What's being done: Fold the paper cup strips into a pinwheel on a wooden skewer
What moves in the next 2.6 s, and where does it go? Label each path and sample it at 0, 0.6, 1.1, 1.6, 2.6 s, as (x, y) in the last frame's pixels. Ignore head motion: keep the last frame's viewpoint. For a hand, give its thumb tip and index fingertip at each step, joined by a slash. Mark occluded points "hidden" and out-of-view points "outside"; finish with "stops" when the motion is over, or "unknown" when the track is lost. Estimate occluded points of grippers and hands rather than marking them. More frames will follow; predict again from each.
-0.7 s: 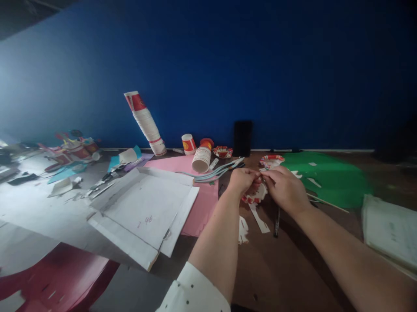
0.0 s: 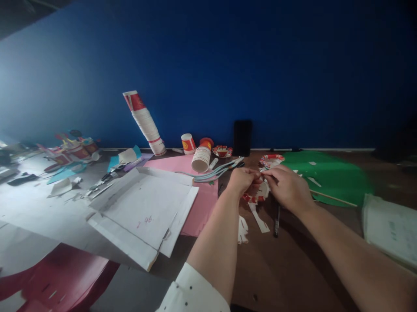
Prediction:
wooden skewer: (317, 193) (321, 200) (321, 190) (333, 207) (323, 192)
right hand: (265, 174)/(261, 175) (265, 176)/(261, 176) (268, 176)/(264, 177) (265, 177)/(262, 180) (271, 182)/(268, 183)

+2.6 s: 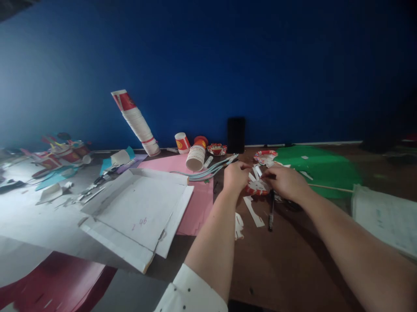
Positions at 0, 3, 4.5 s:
right hand: (265, 177)/(262, 179) (267, 187)/(262, 183) (279, 174)/(275, 175)

